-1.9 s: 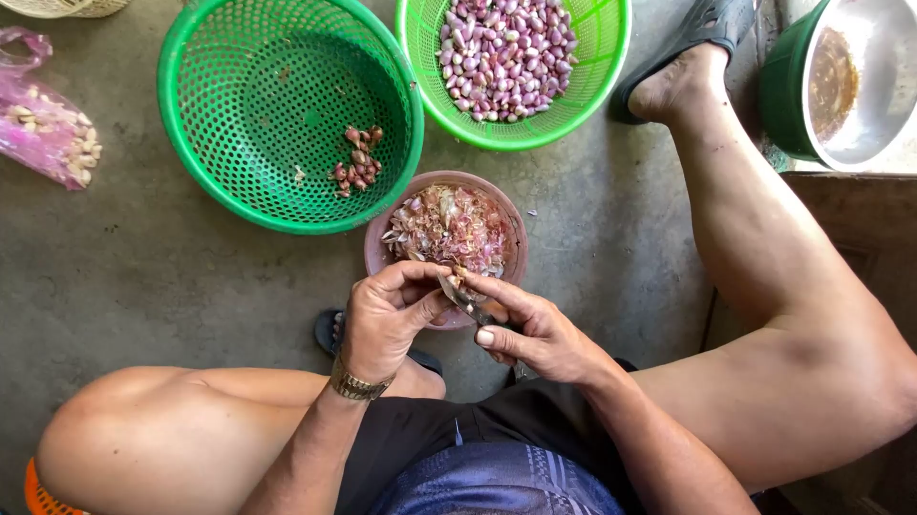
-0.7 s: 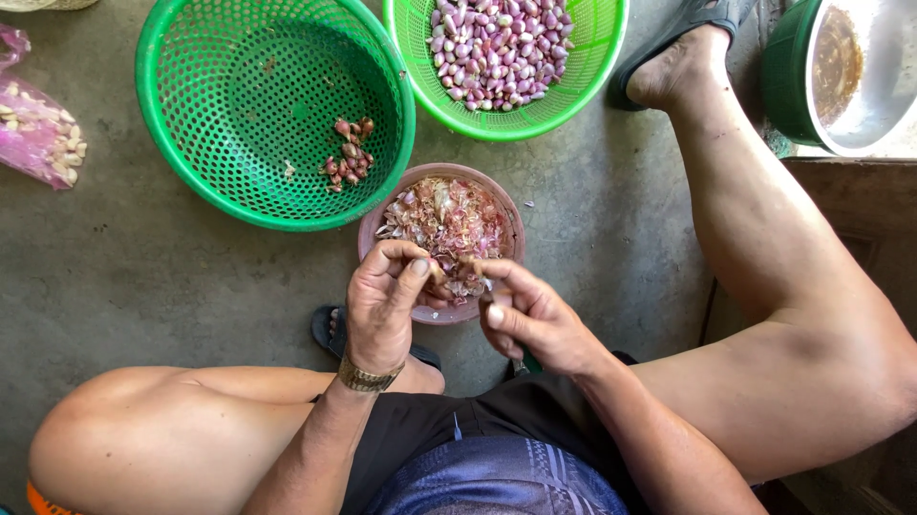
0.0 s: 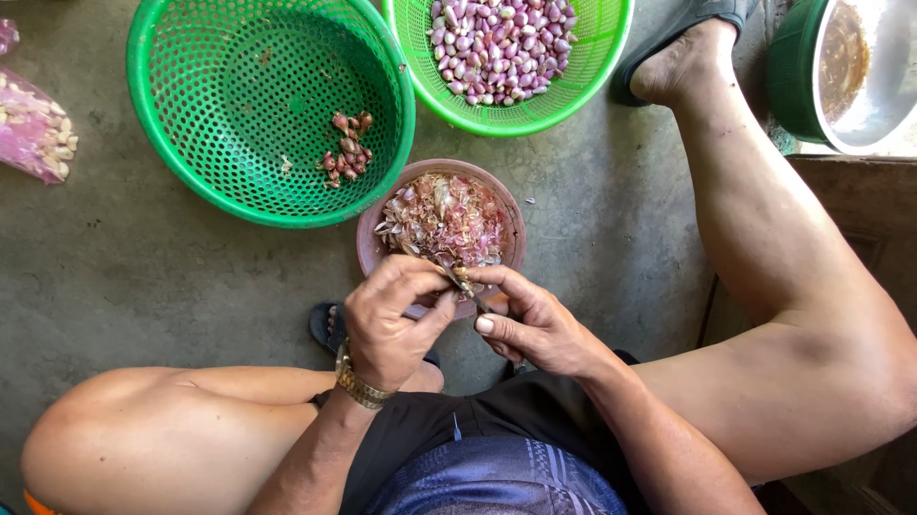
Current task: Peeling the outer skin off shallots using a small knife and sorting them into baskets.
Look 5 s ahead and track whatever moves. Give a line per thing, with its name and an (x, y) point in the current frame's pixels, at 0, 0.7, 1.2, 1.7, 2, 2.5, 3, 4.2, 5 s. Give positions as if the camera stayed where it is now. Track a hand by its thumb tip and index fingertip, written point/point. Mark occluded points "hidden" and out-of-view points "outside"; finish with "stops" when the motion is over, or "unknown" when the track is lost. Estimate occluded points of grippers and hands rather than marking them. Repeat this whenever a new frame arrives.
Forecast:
small green-handled knife: (481, 305) (485, 308) (493, 300) (496, 291) (485, 311) (501, 283) (513, 267) (489, 295) (489, 312)
small pale shallot: (454, 288) (453, 275) (451, 277) (448, 276) (449, 274) (444, 263) hidden hidden hidden
left hand: (458, 290)/(450, 289) (455, 289)/(443, 268) (455, 286)/(449, 264) (448, 285)/(440, 266) (457, 290)/(443, 253) (449, 272)/(438, 251) (337, 94)/(330, 89) (337, 124)/(328, 111) (444, 286)/(436, 266)
right hand: (484, 322)/(462, 275) (490, 326)/(463, 271) (495, 313)/(471, 265) (496, 294)/(478, 241) (487, 332)/(461, 258) (499, 281)/(483, 230) (480, 293)/(483, 295) (474, 298)/(457, 254) (485, 320)/(456, 258)

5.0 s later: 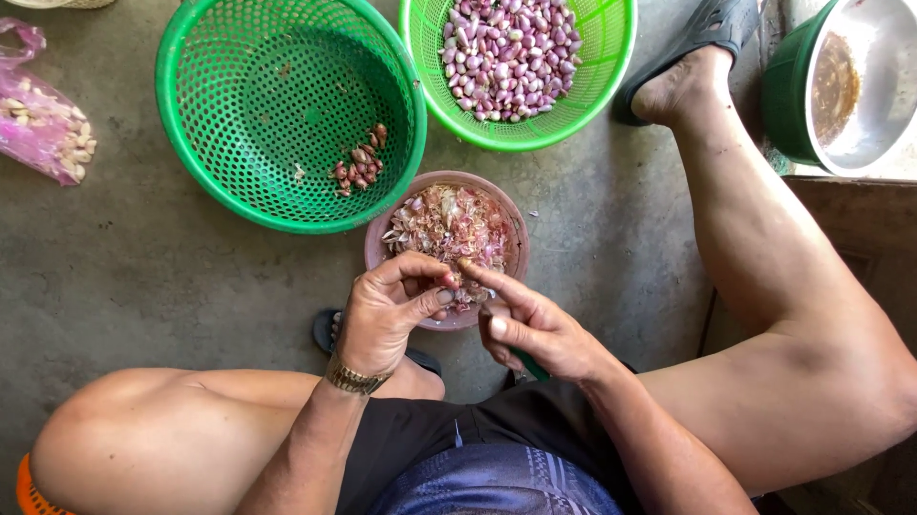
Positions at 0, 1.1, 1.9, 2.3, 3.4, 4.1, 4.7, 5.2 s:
small green-handled knife: (497, 318) (491, 311) (490, 317) (492, 313) (497, 303) (493, 314) (505, 297) (493, 312)
purple shallot: (449, 280) (464, 292) (441, 267) (451, 275) (462, 285) stops
left hand: (453, 292)/(445, 272) (469, 302)/(454, 283) (446, 277)/(435, 257) (458, 286)/(446, 269) (460, 289)/(453, 277) stops
right hand: (493, 325)/(466, 264) (492, 316)/(468, 273) (489, 331)/(469, 263) (491, 331)/(467, 274) (501, 310)/(472, 270) (497, 334)/(470, 276) (508, 305)/(485, 258) (497, 328)/(470, 275)

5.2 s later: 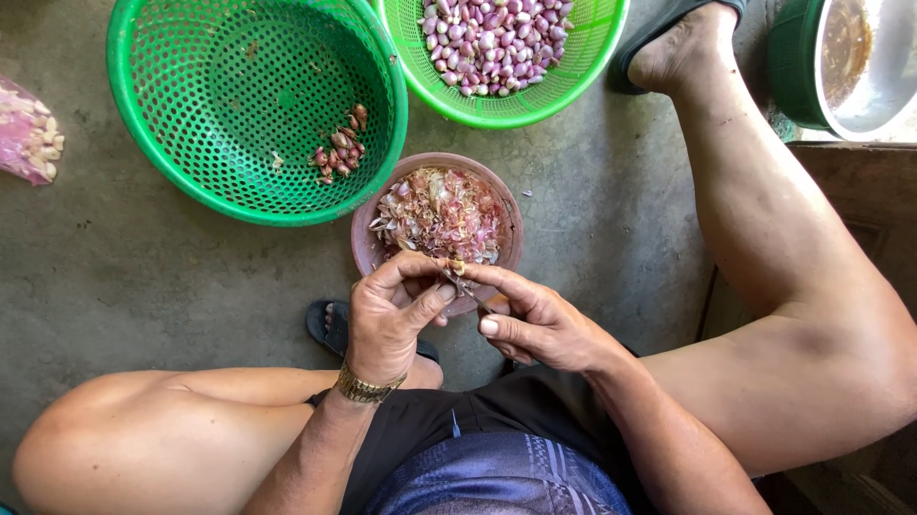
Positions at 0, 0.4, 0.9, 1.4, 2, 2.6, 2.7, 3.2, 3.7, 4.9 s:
small green-handled knife: (484, 308) (497, 288) (490, 299) (483, 308) (494, 301) (498, 291) (498, 289) (490, 273) (495, 279) (478, 303)
left hand: (452, 289)/(444, 266) (442, 285)/(442, 258) (450, 284)/(437, 252) (449, 284)/(433, 270) (449, 284)/(438, 264) (446, 281)/(448, 260) (442, 282)/(440, 261) (439, 215)/(442, 210) (369, 114)/(364, 111) (433, 285)/(428, 263)
right hand: (489, 324)/(459, 270) (499, 297)/(477, 249) (493, 312)/(465, 264) (485, 332)/(460, 264) (495, 315)/(466, 254) (499, 298)/(475, 249) (498, 293)/(477, 244) (488, 272)/(472, 230) (465, 303)/(454, 261) (475, 292)/(446, 256)

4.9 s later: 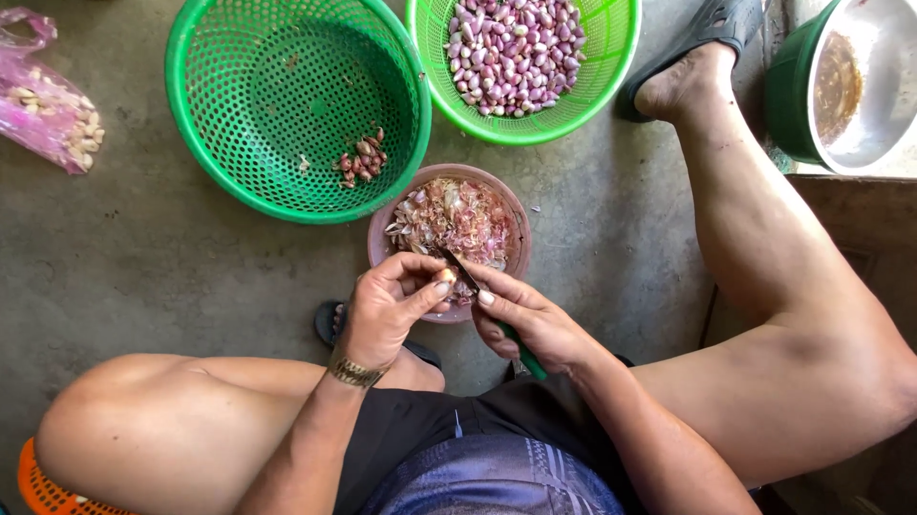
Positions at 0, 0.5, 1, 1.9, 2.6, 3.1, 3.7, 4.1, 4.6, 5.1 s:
small green-handled knife: (490, 306) (500, 292) (487, 310) (499, 303) (489, 307) (495, 304) (496, 308) (496, 305) (503, 288) (492, 308)
pinkish shallot: (446, 278) (441, 265) (448, 271) (461, 277) (451, 275) (471, 284) (453, 278) stops
left hand: (446, 287)/(442, 267) (441, 274)/(436, 256) (451, 280)/(439, 263) (458, 278)/(456, 264) (456, 278)/(445, 266) (472, 293)/(462, 284) (456, 279)/(445, 266) (463, 285)/(449, 269) (447, 277)/(446, 253) (457, 281)/(449, 257)
right hand: (488, 295)/(461, 260) (502, 286)/(484, 231) (486, 331)/(463, 270) (499, 308)/(479, 268) (490, 320)/(467, 261) (492, 306)/(475, 273) (496, 313)/(470, 259) (498, 310)/(473, 258) (502, 291)/(483, 244) (494, 320)/(468, 262)

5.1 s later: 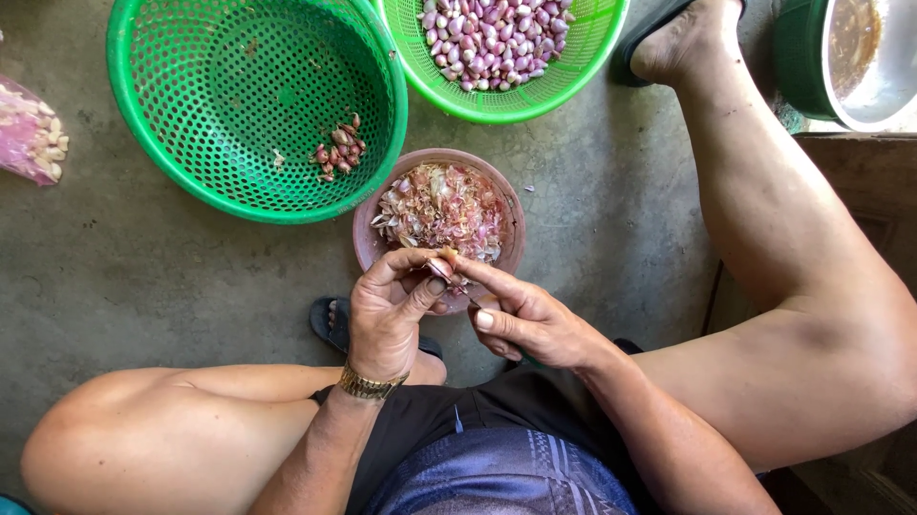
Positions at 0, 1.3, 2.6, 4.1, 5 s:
small green-handled knife: (479, 306) (488, 293) (497, 272) (501, 260) (474, 296)
left hand: (442, 278)/(433, 252) (434, 280)/(438, 256) (408, 143)/(413, 121) (339, 127)/(331, 117) (413, 263)/(418, 242)
right hand: (481, 318)/(451, 258) (489, 300)/(460, 254) (499, 245)/(470, 258) (465, 276)/(471, 275) (486, 299)/(455, 253)

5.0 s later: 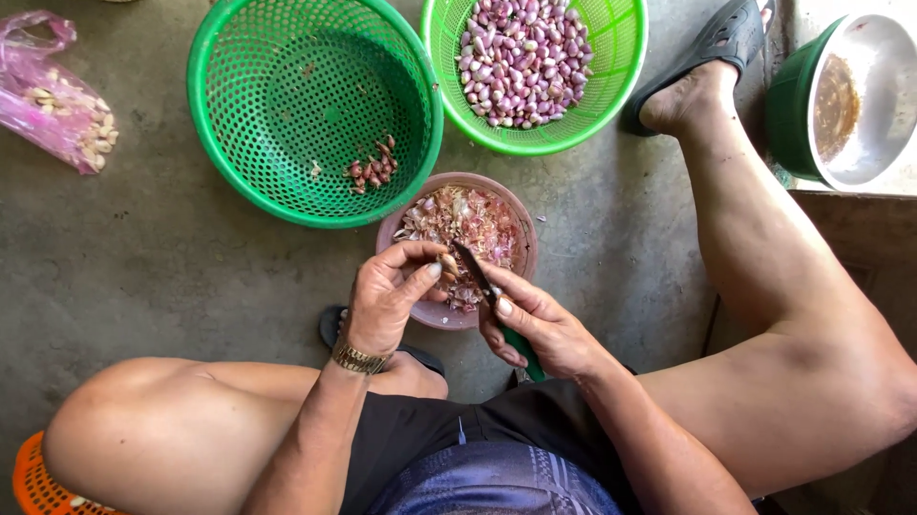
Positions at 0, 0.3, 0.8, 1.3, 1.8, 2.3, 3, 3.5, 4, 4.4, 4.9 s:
small green-handled knife: (493, 300) (502, 291) (490, 313) (497, 314) (499, 313) (504, 297) (496, 304) (510, 294) (499, 309) (506, 300) (510, 296)
slender reddish-purple shallot: (449, 265) (453, 262) (460, 281) (457, 287) (463, 297) (468, 273) stops
left hand: (436, 268)/(441, 249) (449, 268)/(451, 249) (472, 297)/(459, 277) (461, 294)/(447, 280) (469, 306)/(458, 292) (463, 273)/(462, 259) (466, 281)/(454, 272) (457, 275)/(462, 266) (462, 289)/(450, 272) (461, 281)/(456, 262) (460, 290)/(458, 272)
right hand: (504, 304)/(478, 259) (512, 289)/(489, 248) (495, 329)/(471, 274) (497, 334)/(470, 277) (502, 324)/(476, 288) (502, 301)/(485, 263) (494, 323)/(473, 270) (505, 297)/(488, 257) (500, 327)/(476, 271) (505, 307)/(484, 263) (505, 302)/(489, 255)

